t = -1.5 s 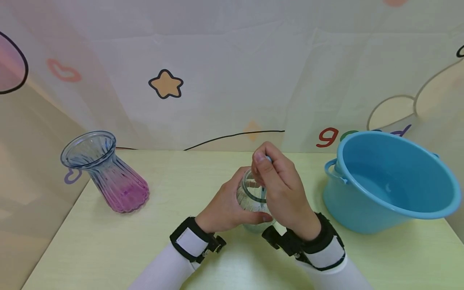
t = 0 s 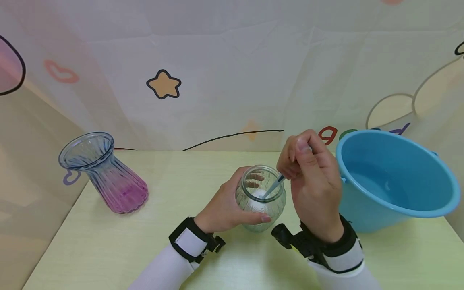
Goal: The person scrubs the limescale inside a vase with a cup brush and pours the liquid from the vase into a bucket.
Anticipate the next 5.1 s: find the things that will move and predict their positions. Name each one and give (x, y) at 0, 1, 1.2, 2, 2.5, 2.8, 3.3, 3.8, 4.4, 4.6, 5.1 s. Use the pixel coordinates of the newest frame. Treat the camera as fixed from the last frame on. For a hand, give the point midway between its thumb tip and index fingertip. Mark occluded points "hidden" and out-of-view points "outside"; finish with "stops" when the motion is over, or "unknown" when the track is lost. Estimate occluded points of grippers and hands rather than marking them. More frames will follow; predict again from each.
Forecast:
cup brush with white sponge head and blue handle: (276, 184) (259, 189) (259, 188) (267, 184) (273, 182) (270, 184) (265, 186) (262, 186) (267, 183) (271, 181) (277, 179)
right hand: (293, 150) (256, 166) (258, 166) (281, 159) (287, 157) (276, 156) (262, 162) (265, 161) (281, 159) (286, 159) (301, 160)

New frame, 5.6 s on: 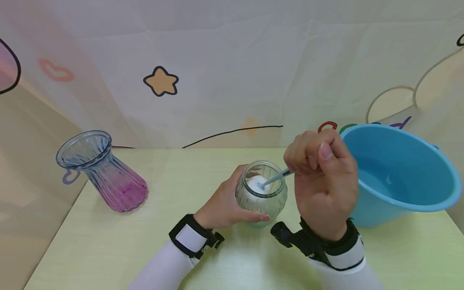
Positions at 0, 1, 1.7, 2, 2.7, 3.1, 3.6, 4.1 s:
cup brush with white sponge head and blue handle: (283, 173) (302, 175) (301, 176) (276, 183) (261, 184) (264, 180) (274, 176) hidden
right hand: (314, 158) (362, 174) (348, 164) (284, 155) (259, 159) (268, 152) (291, 146) unknown

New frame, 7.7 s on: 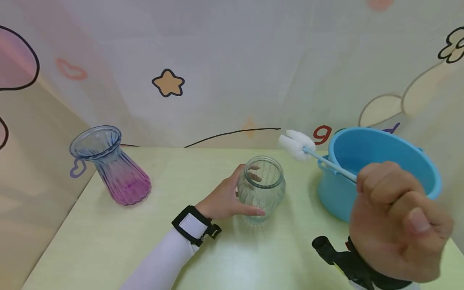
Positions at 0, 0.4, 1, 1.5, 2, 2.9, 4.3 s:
cup brush with white sponge head and blue handle: hidden (309, 209) (288, 205) (286, 205) (288, 211) (301, 213) (301, 203)

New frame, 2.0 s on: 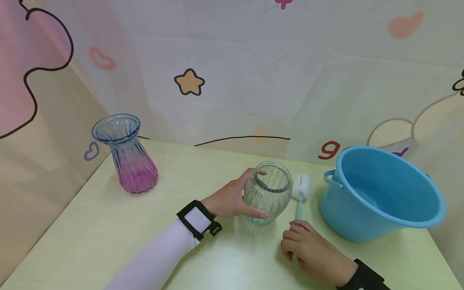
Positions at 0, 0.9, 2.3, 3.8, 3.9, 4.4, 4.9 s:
cup brush with white sponge head and blue handle: (299, 214) (309, 220) (317, 204) stops
right hand: (291, 244) (304, 262) (279, 188) (270, 187) (270, 187) (270, 188) (268, 191)

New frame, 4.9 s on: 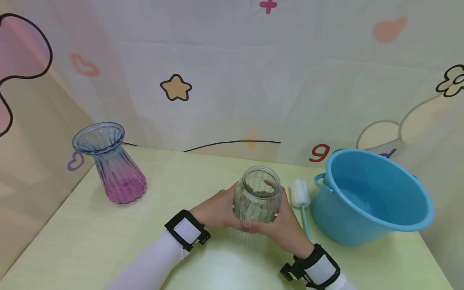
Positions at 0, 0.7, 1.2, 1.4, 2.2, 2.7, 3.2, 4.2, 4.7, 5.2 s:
clear ribbed glass vase: (257, 200) (274, 189) (304, 175) (310, 173) (328, 168) (329, 168) (329, 168) (332, 171) stops
left hand: (257, 203) (265, 201) (275, 188) (276, 183) (288, 163) (296, 157) (303, 160) (305, 162) (309, 159) (310, 160)
right hand: (259, 196) (275, 186) unknown

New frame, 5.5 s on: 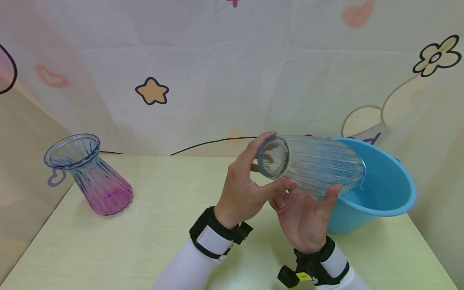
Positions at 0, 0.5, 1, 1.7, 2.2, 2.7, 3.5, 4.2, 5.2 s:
clear ribbed glass vase: (312, 164) (312, 163) (298, 164) (260, 178) (244, 185) (242, 188) (241, 189) (241, 188) (226, 172)
left hand: (284, 156) (281, 164) (262, 180) (249, 202) (247, 203) (245, 201) (241, 200) (240, 199) (227, 185)
right hand: (314, 166) (316, 164) (298, 164) (258, 180) (248, 187) (247, 189) (245, 190) (244, 190) (231, 177)

